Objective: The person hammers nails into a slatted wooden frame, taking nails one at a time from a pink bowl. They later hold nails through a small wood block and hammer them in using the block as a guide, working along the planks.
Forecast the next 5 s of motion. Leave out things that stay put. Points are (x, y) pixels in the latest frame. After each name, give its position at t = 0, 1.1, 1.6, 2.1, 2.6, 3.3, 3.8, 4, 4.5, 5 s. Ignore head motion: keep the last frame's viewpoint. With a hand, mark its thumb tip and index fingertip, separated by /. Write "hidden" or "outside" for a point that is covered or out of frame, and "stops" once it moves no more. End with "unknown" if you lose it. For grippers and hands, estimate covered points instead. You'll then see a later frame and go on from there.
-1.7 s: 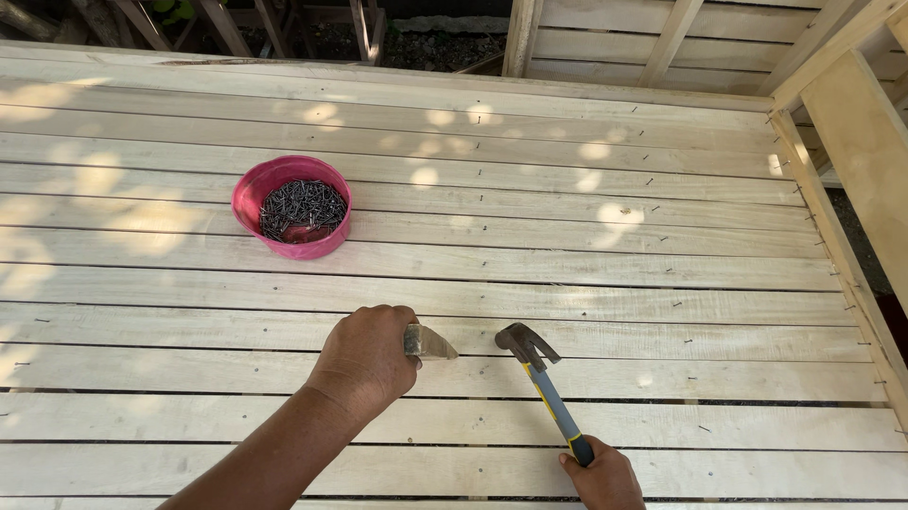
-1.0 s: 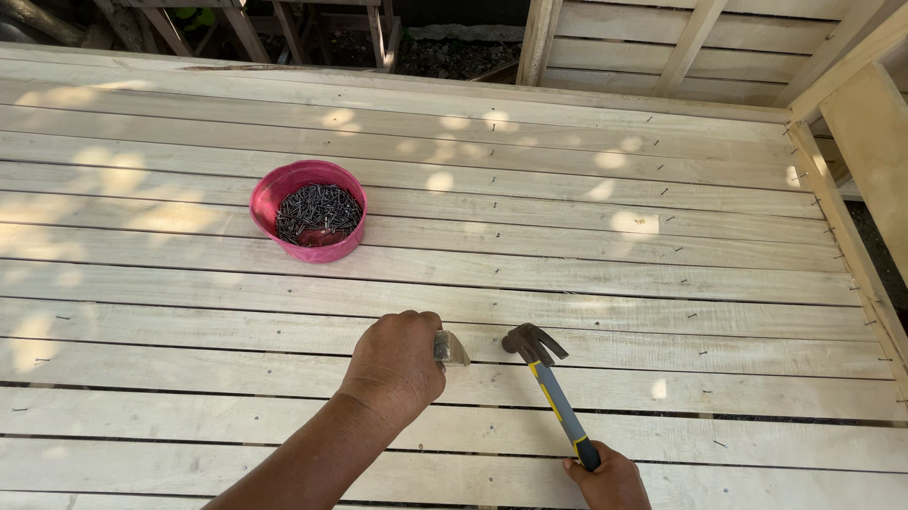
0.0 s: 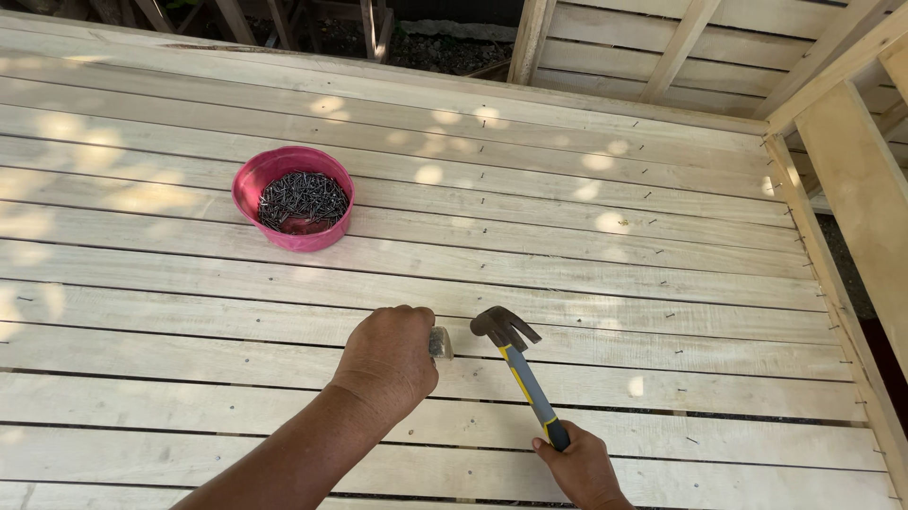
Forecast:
claw hammer with grey and yellow handle: (524, 374) (540, 377) (524, 373) (523, 375) (525, 355) (506, 358) (518, 347) (539, 332) (540, 347) (530, 349)
small wood block: (440, 343) (445, 336) (430, 296) (413, 299) (433, 296) (433, 299) (435, 297) (436, 293) (436, 286) (432, 287)
left hand: (413, 361)/(415, 350) (416, 354)/(419, 348) (410, 313)/(409, 299) (391, 317)/(395, 302) (405, 308)/(411, 299) (404, 316)/(407, 301) (411, 312)/(413, 297) (409, 307)/(416, 275) (430, 298)/(422, 271) (432, 299)/(420, 272)
right hand: (536, 446)/(551, 450) (544, 433)/(555, 434) (544, 441)/(549, 440) (541, 444)/(547, 446) (520, 423)/(542, 436) (509, 427)/(528, 436) (513, 413)/(533, 424) (523, 401)/(547, 418) (539, 421)/(559, 421) (539, 427)/(559, 417)

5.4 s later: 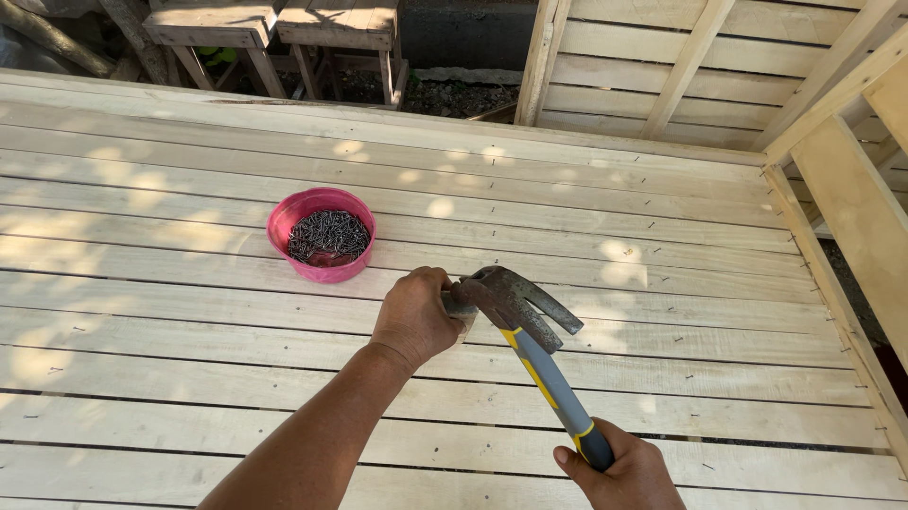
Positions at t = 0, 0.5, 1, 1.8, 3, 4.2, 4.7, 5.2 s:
claw hammer with grey and yellow handle: (546, 371) (552, 369) (574, 354) (555, 363) (538, 355) (537, 380) (524, 385) (523, 392)
small wood block: (458, 309) (462, 312) (463, 307) (457, 310) (455, 314) (454, 274) (440, 271) (420, 283)
left hand: (467, 317)/(448, 301) (465, 319)/(450, 298) (462, 316)/(451, 296) (460, 325)/(449, 306) (458, 331)/(446, 309) (452, 289)/(446, 256) (432, 286)/(425, 252) (415, 299)/(411, 271)
right hand: (555, 448)/(576, 440) (560, 438)/(578, 444) (568, 424)/(584, 437) (541, 415)/(552, 428) (540, 419)/(555, 432) (552, 431)/(561, 429) (532, 436)/(542, 431) (522, 432)/(535, 431)

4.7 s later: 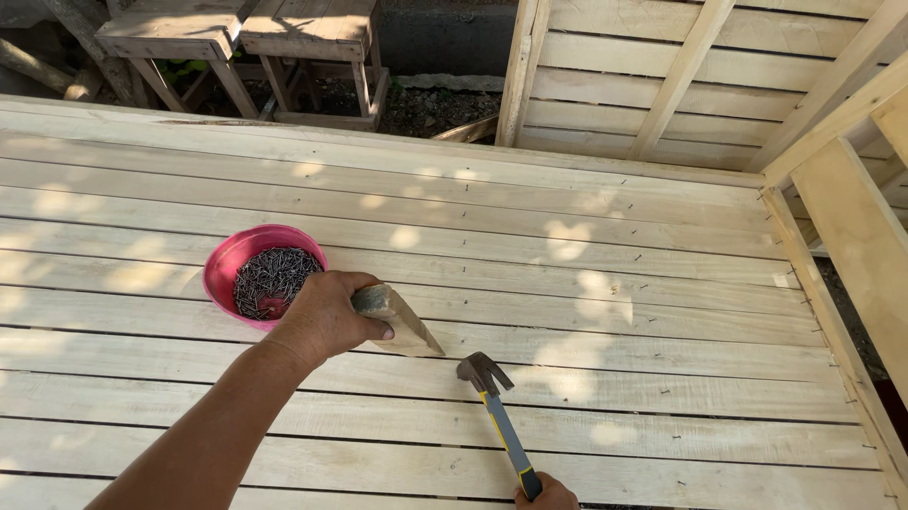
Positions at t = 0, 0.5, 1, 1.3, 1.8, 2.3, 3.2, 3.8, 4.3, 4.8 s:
claw hammer with grey and yellow handle: (504, 425) (502, 433) (524, 423) (536, 418) (544, 319) (533, 320) (541, 343) hidden hidden (521, 348)
small wood block: (399, 319) (377, 331) (406, 337) (386, 307) (412, 211) (417, 190) (432, 167) (424, 171) (420, 160) (403, 170)
left hand: (388, 338)/(384, 296) (370, 351)/(369, 317) (404, 358)/(402, 330) (385, 329)/(381, 295) (416, 230)/(410, 203) (421, 207)/(415, 180) (429, 182)/(430, 160) (420, 187)/(420, 164) (413, 170)/(410, 144) (397, 186)/(399, 162)

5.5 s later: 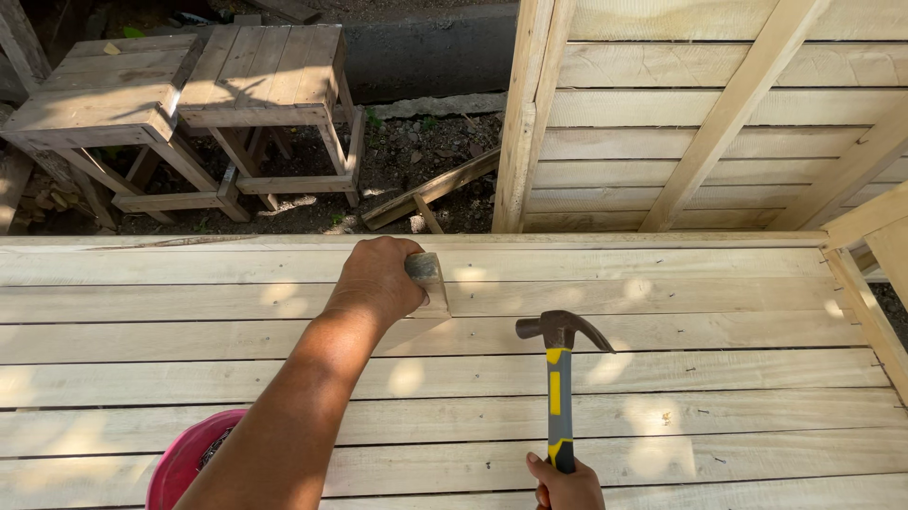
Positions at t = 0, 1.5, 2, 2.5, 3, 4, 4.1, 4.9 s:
claw hammer with grey and yellow handle: (559, 394) (515, 362) (507, 337) (565, 312) (521, 339) (524, 314) (530, 307) (561, 305)
left hand: (420, 302)/(418, 268) (413, 307)/(400, 279) (420, 301)/(406, 272) (423, 302)/(411, 268) (424, 302)/(416, 274) (418, 304)/(413, 273) (418, 304)/(413, 274) (411, 299)/(391, 239)
right hand: (526, 453)/(545, 472) (489, 437)/(507, 453) (516, 415)/(537, 408) (549, 390)/(566, 397) (531, 394)/(545, 398) (530, 380)/(546, 391) (529, 378)/(545, 389) (547, 385)/(574, 410)

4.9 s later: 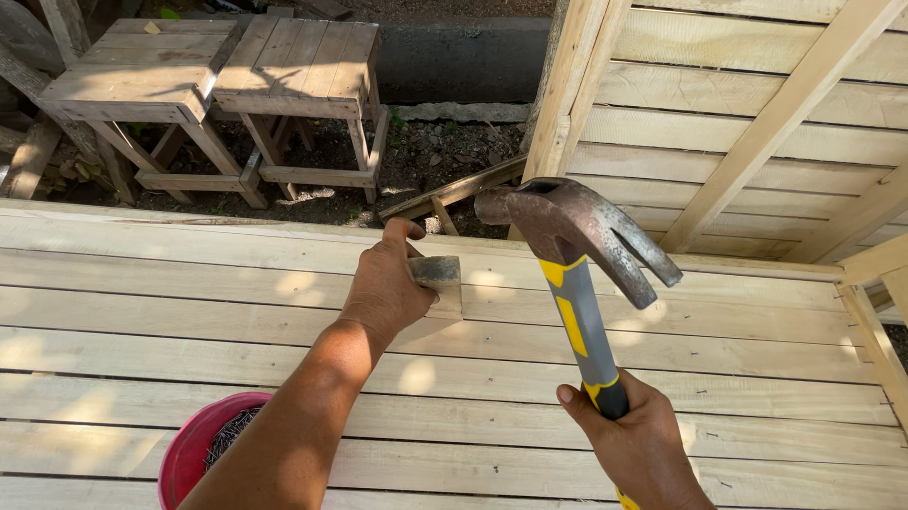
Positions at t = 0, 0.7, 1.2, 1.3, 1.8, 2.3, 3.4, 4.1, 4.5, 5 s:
claw hammer with grey and yellow handle: (582, 317) (543, 389) (543, 377) (561, 368) (541, 365) (544, 393) (547, 388) (547, 376) (550, 335) (541, 344)
small wood block: (441, 285) (443, 282) (442, 284) (442, 286) (437, 287) (447, 299) (440, 307) (443, 319) stops
left hand: (434, 298)/(419, 238) (434, 296)/(438, 258) (429, 300)/(439, 264) (428, 300)/(439, 264) (425, 305)/(434, 266) (442, 321)/(437, 273) (435, 329)/(431, 284) (433, 334)/(432, 288) (444, 331)/(421, 257) (446, 338)/(427, 257)
right hand: (562, 395)/(587, 422) (546, 440)/(561, 441) (553, 442)/(567, 443) (558, 433)/(573, 440) (543, 430)/(557, 432) (558, 463)/(571, 463) (560, 456)/(572, 455) (552, 446)/(575, 455) (555, 423)/(577, 436) (555, 437)/(580, 453)

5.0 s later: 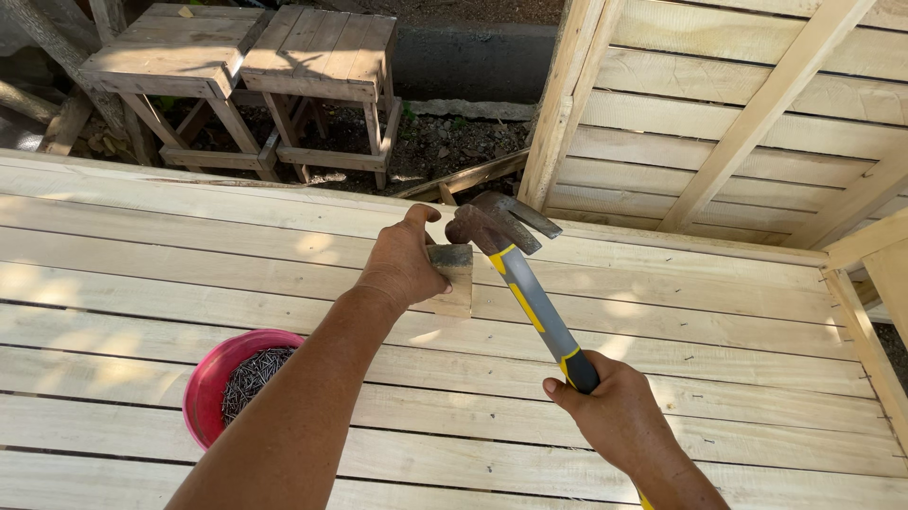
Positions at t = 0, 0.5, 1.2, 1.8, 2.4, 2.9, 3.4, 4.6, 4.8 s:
claw hammer with grey and yellow handle: (536, 302) (551, 384) (555, 369) (535, 386) (548, 394) (546, 389) (568, 330) (590, 348) (557, 347)
small wood block: (451, 278) (453, 273) (454, 274) (453, 280) (455, 307) (454, 313) (458, 309) (469, 310) (467, 313)
left hand: (448, 292)/(433, 219) (450, 284)/(451, 245) (448, 287)/(449, 246) (447, 294)/(451, 255) (453, 319)/(446, 268) (442, 324)/(446, 279) (457, 319)/(444, 242) (461, 321)/(454, 260) (460, 325)/(452, 255)
right hand: (546, 385)/(569, 402) (549, 434)/(560, 435) (548, 430)/(560, 437) (547, 438)/(558, 442) (557, 464)/(568, 465) (555, 461)/(570, 466) (555, 418)/(579, 438) (567, 420)/(578, 430) (557, 427)/(579, 446)

